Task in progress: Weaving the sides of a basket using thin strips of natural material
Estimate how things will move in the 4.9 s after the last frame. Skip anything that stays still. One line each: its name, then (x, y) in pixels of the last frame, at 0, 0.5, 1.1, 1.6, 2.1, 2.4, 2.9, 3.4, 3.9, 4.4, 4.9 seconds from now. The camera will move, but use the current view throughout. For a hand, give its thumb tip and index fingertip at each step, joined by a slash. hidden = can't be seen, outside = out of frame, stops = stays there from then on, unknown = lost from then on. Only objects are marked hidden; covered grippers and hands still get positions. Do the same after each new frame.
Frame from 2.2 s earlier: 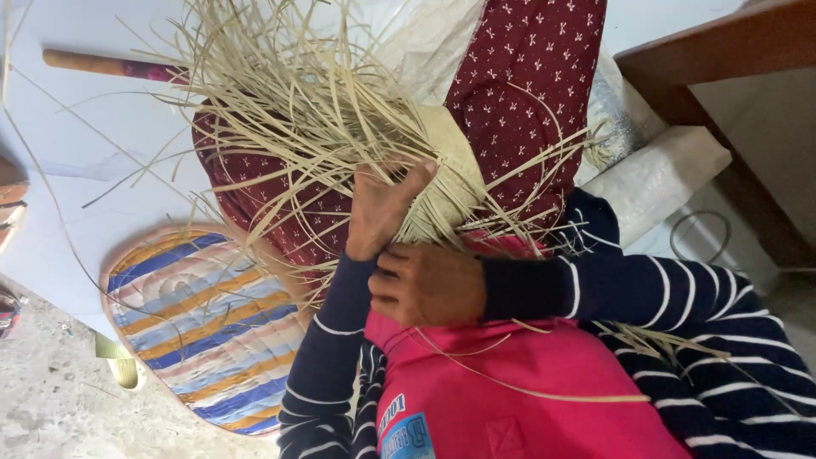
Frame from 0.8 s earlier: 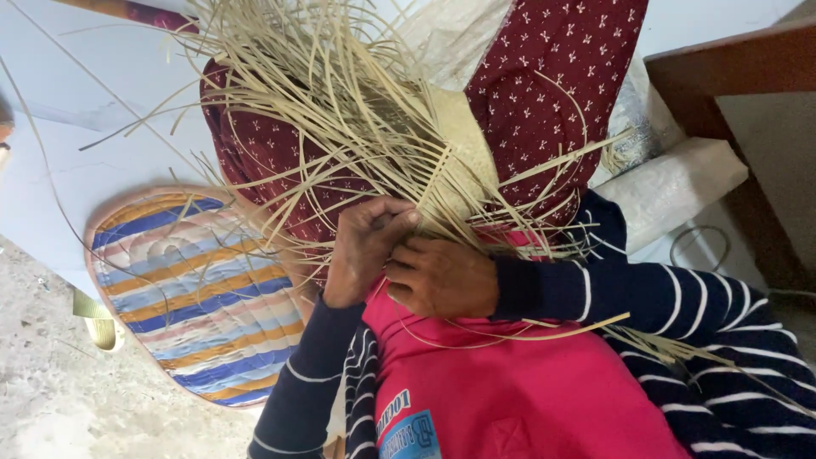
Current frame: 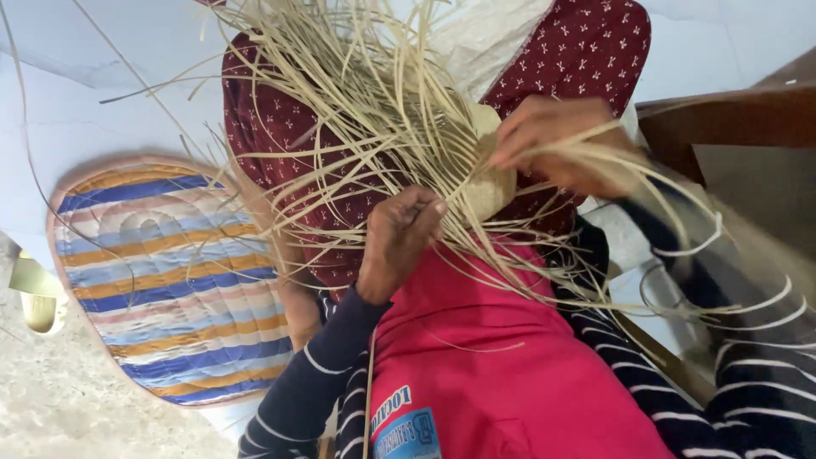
partly woven straw basket with loose strips: (453, 156) (444, 150) (447, 145) (451, 147) (452, 147) (449, 144) (453, 142) (444, 147) (450, 146) (450, 141) (445, 139)
left hand: (442, 203)/(445, 208) (442, 200)/(449, 204) (442, 199)/(448, 195) (453, 200)/(451, 204) (445, 201)/(451, 202) (443, 201)/(450, 201) (392, 239)/(445, 193) (462, 200)/(459, 195) (454, 200)/(459, 199) (462, 200)/(460, 193) (465, 198)/(464, 186)
right hand: (512, 186)/(498, 177) (463, 197)/(453, 191) (451, 196)/(460, 191) (448, 190)/(451, 187) (458, 207)/(455, 199) (449, 190)/(451, 183) (461, 202)/(460, 197) (456, 183)/(457, 162) (469, 203)/(461, 185) (454, 186)/(461, 180) (465, 183)/(460, 171)

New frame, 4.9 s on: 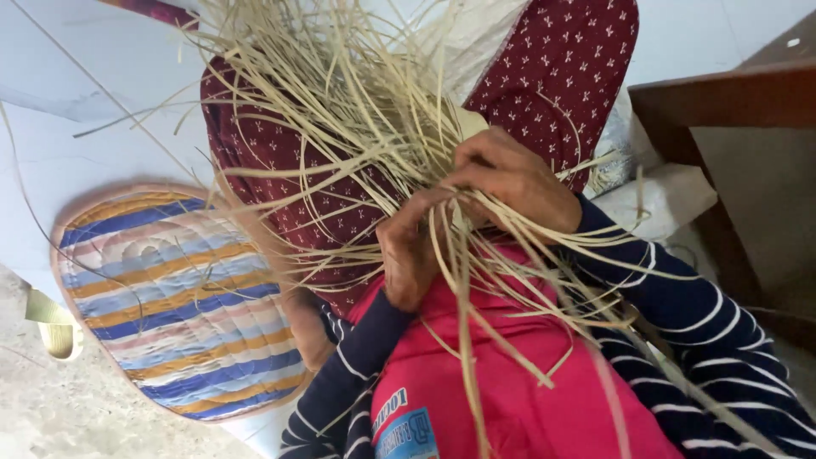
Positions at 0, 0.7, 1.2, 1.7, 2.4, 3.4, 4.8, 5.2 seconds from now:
left hand: (458, 211)/(456, 200) (452, 197)/(448, 205) (445, 194)/(450, 193) (451, 201)/(454, 196) (452, 193)/(458, 187) (470, 187)/(461, 177) (457, 188)/(442, 177) (463, 182)/(462, 169)
right hand: (456, 196)/(451, 184) (442, 182)/(445, 181) (458, 208)/(461, 202) (458, 211)/(464, 195) (470, 195)/(467, 189) (451, 172)/(456, 165) (473, 156)/(471, 143) (468, 174)/(456, 168)

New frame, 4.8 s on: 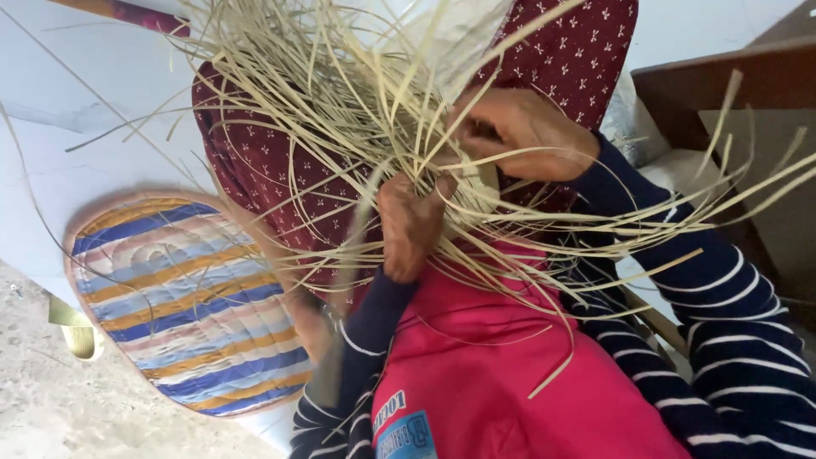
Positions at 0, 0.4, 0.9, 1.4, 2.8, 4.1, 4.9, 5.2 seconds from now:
partly woven straw basket with loose strips: (427, 153) (426, 154) (431, 154) (431, 155) (432, 153) (453, 158) (447, 160) (439, 163)
left hand: (451, 183)/(436, 171) (454, 176)/(455, 162) (454, 177)/(449, 183) (455, 173)/(420, 203) (457, 176)/(448, 173) (473, 176)/(464, 181) (462, 177)/(421, 213) (429, 230)/(423, 215)
right hand: (465, 149)/(461, 136) (460, 167)/(447, 162) (484, 164)/(470, 168) (632, 186)/(619, 193) (470, 157)/(469, 149) (409, 334)/(420, 329) (404, 342)/(416, 335) (397, 341)/(410, 334)

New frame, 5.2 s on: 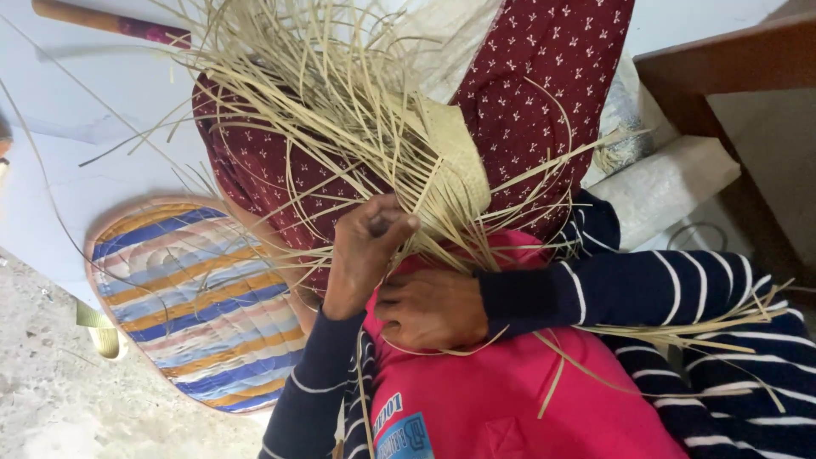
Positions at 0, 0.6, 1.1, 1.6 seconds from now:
partly woven straw basket with loose strips: (425, 156) (410, 159) stops
left hand: (417, 223)/(411, 208) (410, 226)/(416, 231) (410, 214)/(419, 218) (413, 219)/(417, 230)
right hand: (387, 335)/(401, 327) (490, 200)/(432, 180) (442, 219)/(416, 200) (413, 213)/(404, 205)

